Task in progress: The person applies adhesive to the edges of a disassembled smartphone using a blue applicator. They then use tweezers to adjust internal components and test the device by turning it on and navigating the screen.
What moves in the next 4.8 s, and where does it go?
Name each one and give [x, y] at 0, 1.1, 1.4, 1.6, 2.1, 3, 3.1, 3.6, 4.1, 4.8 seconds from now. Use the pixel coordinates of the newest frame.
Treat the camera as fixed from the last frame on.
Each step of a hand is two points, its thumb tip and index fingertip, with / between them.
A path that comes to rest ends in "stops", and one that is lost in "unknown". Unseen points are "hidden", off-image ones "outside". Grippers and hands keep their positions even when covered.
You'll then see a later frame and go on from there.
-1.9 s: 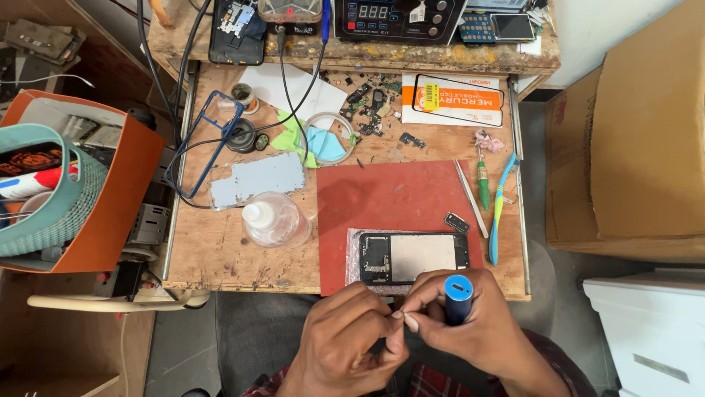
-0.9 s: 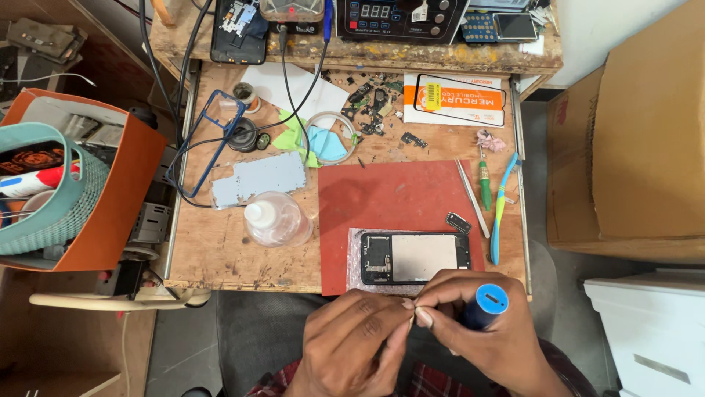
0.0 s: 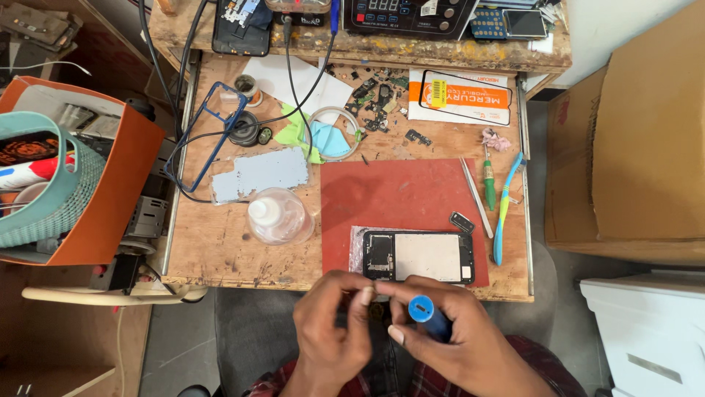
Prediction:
blue pen-shaped applicator: [430, 318] [517, 250] [485, 270] [485, 270] [449, 277] [421, 258] [418, 258] [401, 275] [382, 277] [378, 283]
left hand: [364, 287]/[363, 285] [359, 288]/[357, 279] [367, 291]/[360, 284] [369, 295]/[362, 286] [364, 291]/[358, 286] [369, 295]/[356, 262] [366, 296]/[355, 260] [378, 289]/[370, 234] [373, 285]/[372, 236] [372, 283]/[371, 239]
right hand: [393, 336]/[376, 292] [503, 248]/[615, 224] [473, 271]/[571, 243] [472, 276]/[569, 242] [435, 292]/[515, 252] [411, 273]/[458, 228] [408, 272]/[455, 227] [386, 292]/[422, 257] [370, 293]/[388, 266] [369, 296]/[384, 276]

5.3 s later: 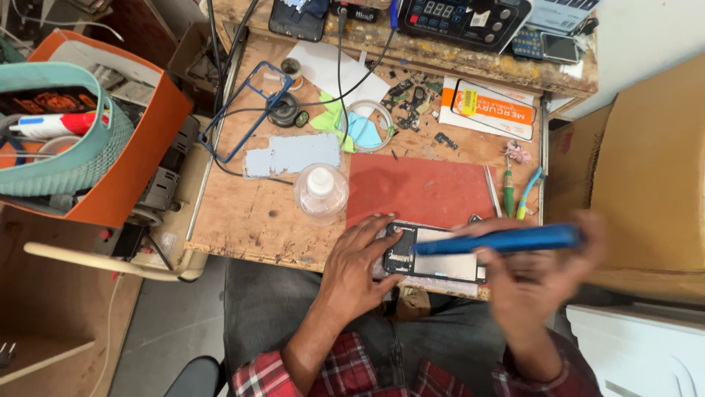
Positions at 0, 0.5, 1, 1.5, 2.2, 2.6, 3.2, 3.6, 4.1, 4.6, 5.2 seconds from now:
blue pen-shaped applicator: [496, 240] [522, 228] [476, 240] [470, 237] [466, 235] [556, 211] [458, 191] [467, 187] stops
metal tweezers: [492, 196] [492, 196] [492, 196] [492, 196] [492, 196] [492, 196] [492, 196] [495, 184] [458, 225] [413, 273] [412, 273]
left hand: [399, 280]/[399, 232] [400, 279]/[395, 239] [395, 276]/[390, 251] [396, 275]/[390, 247] [397, 274]/[394, 252] [390, 274]/[390, 267] [379, 275]/[385, 271] [383, 272]/[387, 267] [393, 278]/[390, 240] [396, 281]/[391, 218] [399, 277]/[389, 218]
right hand: [475, 246]/[564, 217] [513, 233]/[615, 200] [475, 244]/[535, 213] [458, 245]/[514, 210] [465, 232]/[515, 202] [543, 206]/[612, 172] [431, 199]/[428, 169] [488, 185]/[494, 181] [496, 219]/[489, 212] [417, 291]/[412, 275] [415, 286]/[409, 272]

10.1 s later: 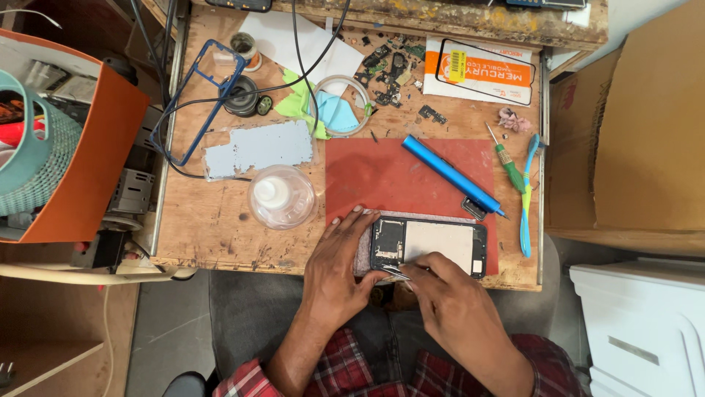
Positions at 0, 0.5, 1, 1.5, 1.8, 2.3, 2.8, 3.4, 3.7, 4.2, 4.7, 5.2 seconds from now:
metal tweezers: [402, 277] [392, 273] [391, 273] [388, 271] [388, 272] [385, 271] [396, 278] [392, 277] [393, 277] [387, 273] [399, 278] [406, 280]
right hand: [415, 290]/[402, 268] [416, 286]/[399, 268] [420, 286]/[395, 268] [414, 295]/[393, 271] [412, 293]/[393, 270] [403, 291]/[389, 269] [402, 286]/[399, 275] [398, 283]/[396, 273] [400, 282]/[395, 270] [406, 298]/[394, 272] [402, 290]/[400, 276] [406, 288]/[405, 273]

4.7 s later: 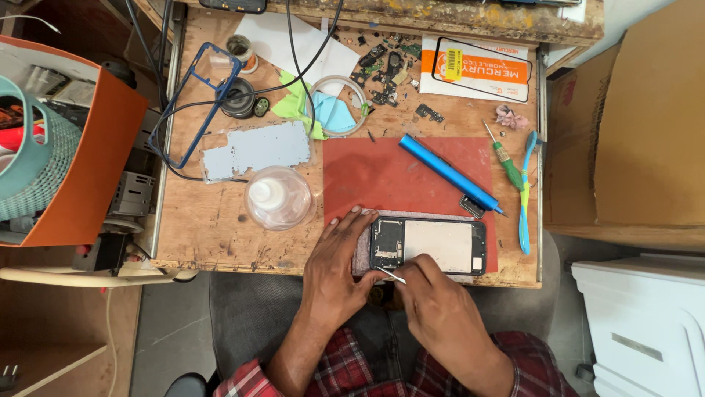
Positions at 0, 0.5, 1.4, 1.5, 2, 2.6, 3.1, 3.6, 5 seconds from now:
metal tweezers: [399, 278] [406, 280] [394, 274] [393, 275] [394, 275] [395, 266] [394, 264] [393, 267] [388, 259]
right hand: [402, 290]/[399, 276] [405, 287]/[404, 272] [417, 292]/[402, 273] [419, 294]/[402, 274] [419, 295]/[402, 274] [420, 277]/[404, 265] [418, 267]/[396, 256] [418, 282]/[400, 264] [411, 275]/[394, 255]

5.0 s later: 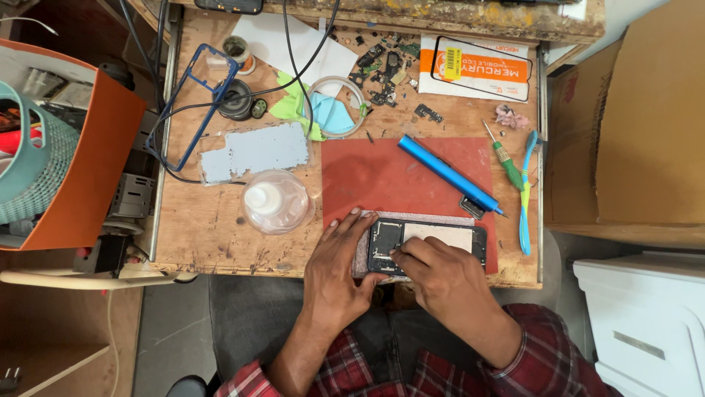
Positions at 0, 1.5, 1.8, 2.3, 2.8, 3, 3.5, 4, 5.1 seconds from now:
metal tweezers: [389, 259] [400, 256] [393, 251] [392, 246] [382, 254] [378, 257] [369, 265] [410, 251] [465, 218]
left hand: [387, 276]/[371, 215] [385, 274]/[366, 212] [387, 275]/[368, 212] [377, 274]/[364, 211] [468, 323]/[469, 292] [485, 329]/[492, 301] [355, 285]/[337, 228] [379, 292]/[354, 228] [299, 332]/[284, 338]
right hand: [412, 274]/[395, 255] [404, 268]/[399, 251] [416, 260]/[400, 244] [418, 251]/[399, 238] [472, 314]/[463, 299] [456, 314]/[447, 303] [384, 264]/[377, 259] [415, 260]/[408, 246] [474, 230]/[470, 219]

